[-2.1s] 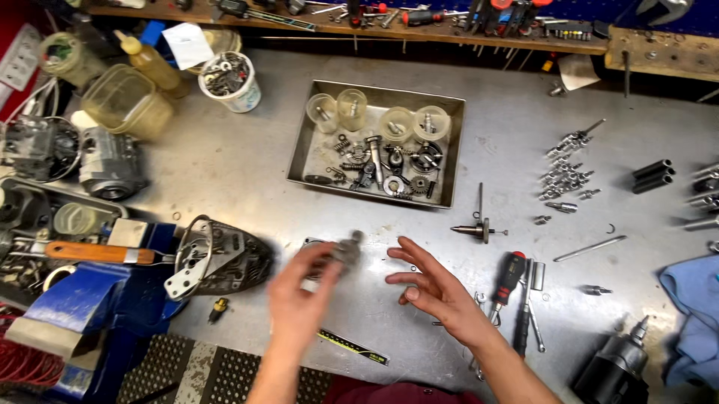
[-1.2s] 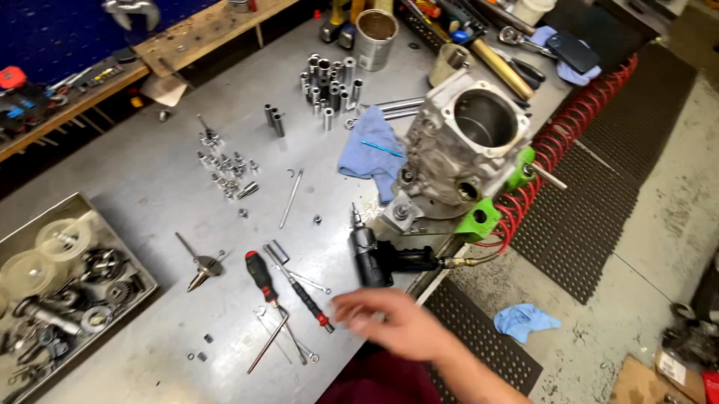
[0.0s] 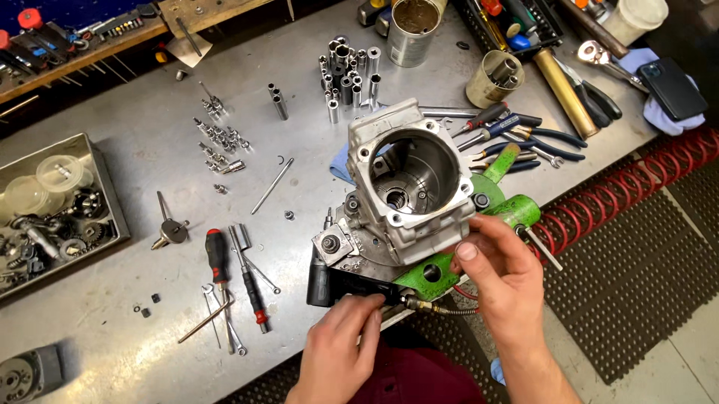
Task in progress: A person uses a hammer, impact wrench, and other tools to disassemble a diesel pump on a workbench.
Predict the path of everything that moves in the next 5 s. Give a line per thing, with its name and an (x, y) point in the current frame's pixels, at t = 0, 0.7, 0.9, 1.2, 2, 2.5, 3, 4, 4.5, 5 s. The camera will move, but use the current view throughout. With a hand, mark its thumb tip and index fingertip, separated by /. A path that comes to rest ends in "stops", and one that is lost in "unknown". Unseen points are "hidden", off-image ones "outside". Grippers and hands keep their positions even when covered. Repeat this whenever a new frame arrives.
thick brass drift bar: (565, 93) (565, 93) (565, 93) (565, 93) (565, 93) (565, 93) (563, 80) (610, 160) (557, 176) (522, 182)
left hand: (377, 314)/(381, 296) (396, 284)/(391, 258) (386, 287)/(386, 265) (422, 317)/(425, 309) (498, 257)/(483, 249) (468, 211)/(458, 184) (448, 229)/(412, 232) (565, 197)/(563, 176) (548, 165)/(555, 166) (510, 170)/(531, 170)
right hand: (463, 249)/(469, 223) (472, 239)/(459, 201) (472, 247)/(463, 208) (525, 277)/(507, 249) (566, 165)/(542, 157) (560, 145)/(538, 142) (560, 92)/(571, 78) (646, 153)/(593, 141) (616, 164)/(554, 156) (617, 112)/(603, 112)

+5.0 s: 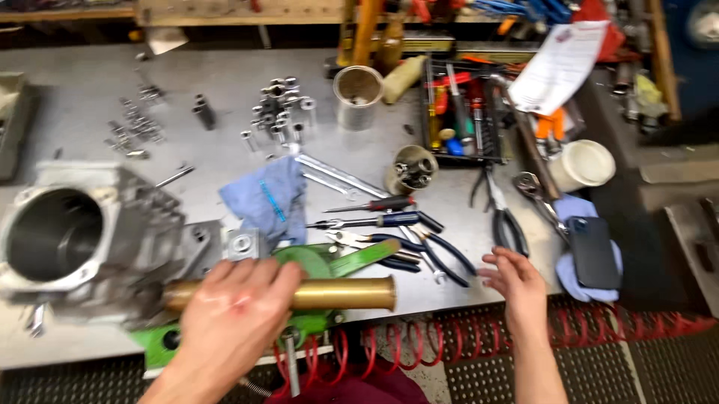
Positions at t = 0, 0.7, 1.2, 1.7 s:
thick brass drift bar: (286, 295) (291, 303) (296, 292) (296, 317)
ball-peen hammer: (532, 151) (528, 135) (517, 224) (500, 365)
left hand: (271, 279)/(284, 289) (276, 286)/(292, 284) (260, 279)/(273, 291) (270, 301)/(276, 309)
right hand: (496, 258)/(491, 252) (521, 165)/(531, 149) (538, 170)/(538, 157) outside/(478, 400)

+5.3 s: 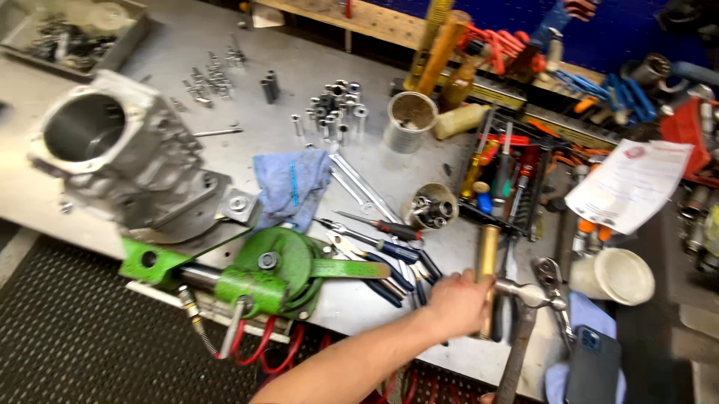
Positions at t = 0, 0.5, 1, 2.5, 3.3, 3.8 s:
ball-peen hammer: hidden hidden (218, 306) (61, 247) (102, 276) hidden
chrome bit socket: hidden hidden (55, 146) hidden outside outside

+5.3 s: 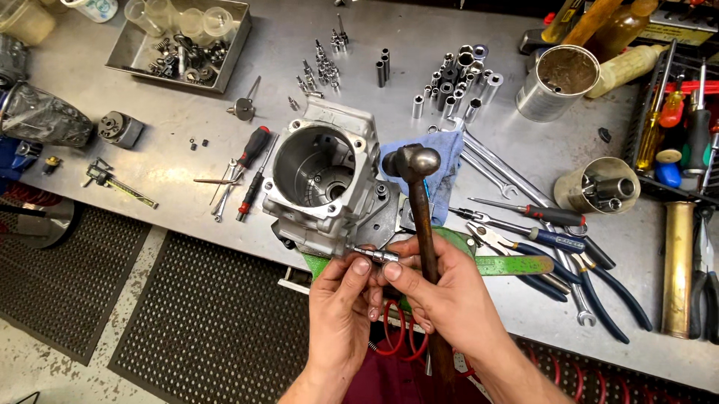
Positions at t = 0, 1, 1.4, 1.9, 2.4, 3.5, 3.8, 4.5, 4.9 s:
ball-peen hammer: (428, 252) (411, 244) (436, 331) outside outside outside outside outside outside
left hand: (364, 262)/(369, 261) (376, 263)/(393, 243) (373, 258)/(392, 250) (365, 257)/(387, 248) (365, 257)/(387, 249) (361, 260)/(386, 256) (361, 259)/(382, 257) (361, 259)/(385, 251) (362, 255)/(386, 245)
right hand: (389, 267)/(395, 254) (388, 260)/(398, 263) (459, 280)/(427, 282) (430, 334)/(410, 363) (421, 336)/(399, 366) (464, 355)/(434, 380) (450, 356)/(421, 379) (421, 343)/(400, 376) (416, 290)/(410, 293)

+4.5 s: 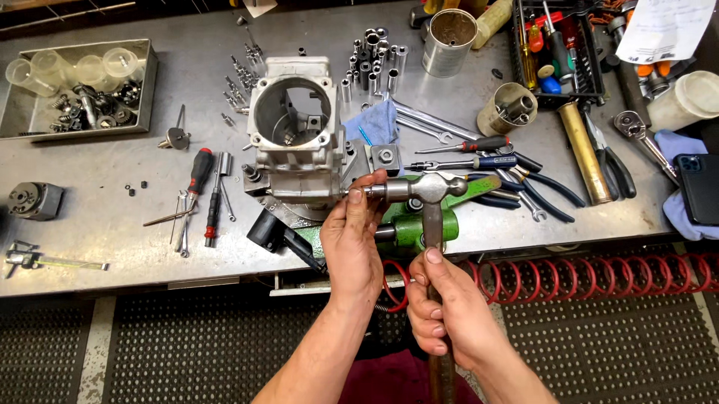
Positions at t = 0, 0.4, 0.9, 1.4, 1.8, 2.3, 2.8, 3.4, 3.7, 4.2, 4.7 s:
ball-peen hammer: (435, 281) (441, 235) (414, 226) (416, 211) (506, 151) (475, 142) (466, 143) stops
chrome bit socket: (372, 191) (370, 190) (365, 190) (364, 186) (371, 190) (369, 190) (371, 183) (371, 186) (369, 185) (370, 187) (377, 217)
blue-handled swivel ratchet: (472, 164) (472, 164) (472, 164) (472, 164) (472, 164) (472, 164) (472, 164) (466, 146) (490, 117) (480, 148) (473, 151)
small slim bit socket: (413, 166) (413, 166) (413, 166) (413, 166) (413, 166) (413, 166) (413, 166) (413, 166) (418, 113) (375, 169) (360, 190)
right hand: (430, 246)/(424, 282) (413, 193)/(407, 206) (371, 176)/(375, 186) (385, 169)/(374, 176) (496, 147)/(494, 139) (439, 138)/(435, 122) (461, 158)/(453, 146) (461, 155)/(451, 154) (457, 135)/(446, 125) (451, 184)/(409, 160) (432, 192)/(388, 174)

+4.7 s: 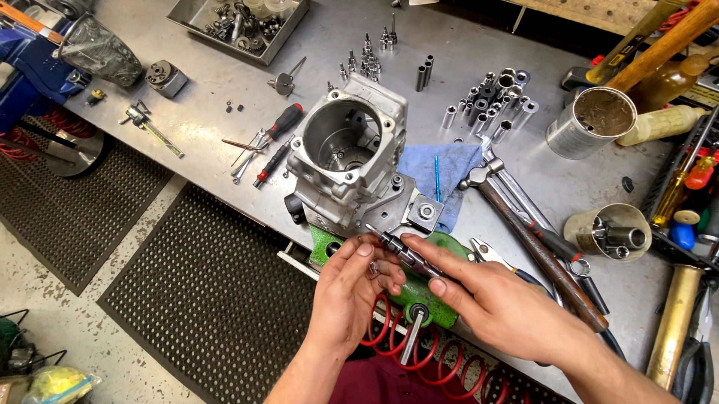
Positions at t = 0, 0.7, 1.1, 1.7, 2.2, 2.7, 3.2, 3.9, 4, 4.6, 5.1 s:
chrome bit socket: (374, 269) hidden hidden hidden hidden hidden hidden hidden hidden (495, 239) (385, 234)
blue-handled swivel ratchet: (466, 294) (463, 286) (458, 293) (461, 300) (526, 349) (643, 399) (697, 356) (660, 318) stops
small slim bit socket: (377, 233) (370, 233) (370, 234) (375, 244) hidden hidden hidden (467, 241) (503, 225) (499, 226) (494, 228)
left hand: (370, 248)/(383, 242) (373, 242)/(386, 233) (374, 243)/(384, 239) (387, 259)/(404, 250) (448, 284)/(455, 287) outside/(538, 369) (538, 342)/(519, 340) (461, 270)/(471, 227) (454, 267)/(476, 222) (490, 249)/(492, 229) (379, 235)/(385, 228)
right hand: (431, 285)/(406, 238) (431, 275)/(401, 237) (427, 278)/(402, 240) (426, 286)/(413, 297) (476, 338)/(464, 324) (548, 398)/(581, 399) (659, 310)/(665, 307) (481, 259)/(475, 241) (507, 242)/(510, 222) (491, 248)/(511, 232) (390, 249)/(394, 229)

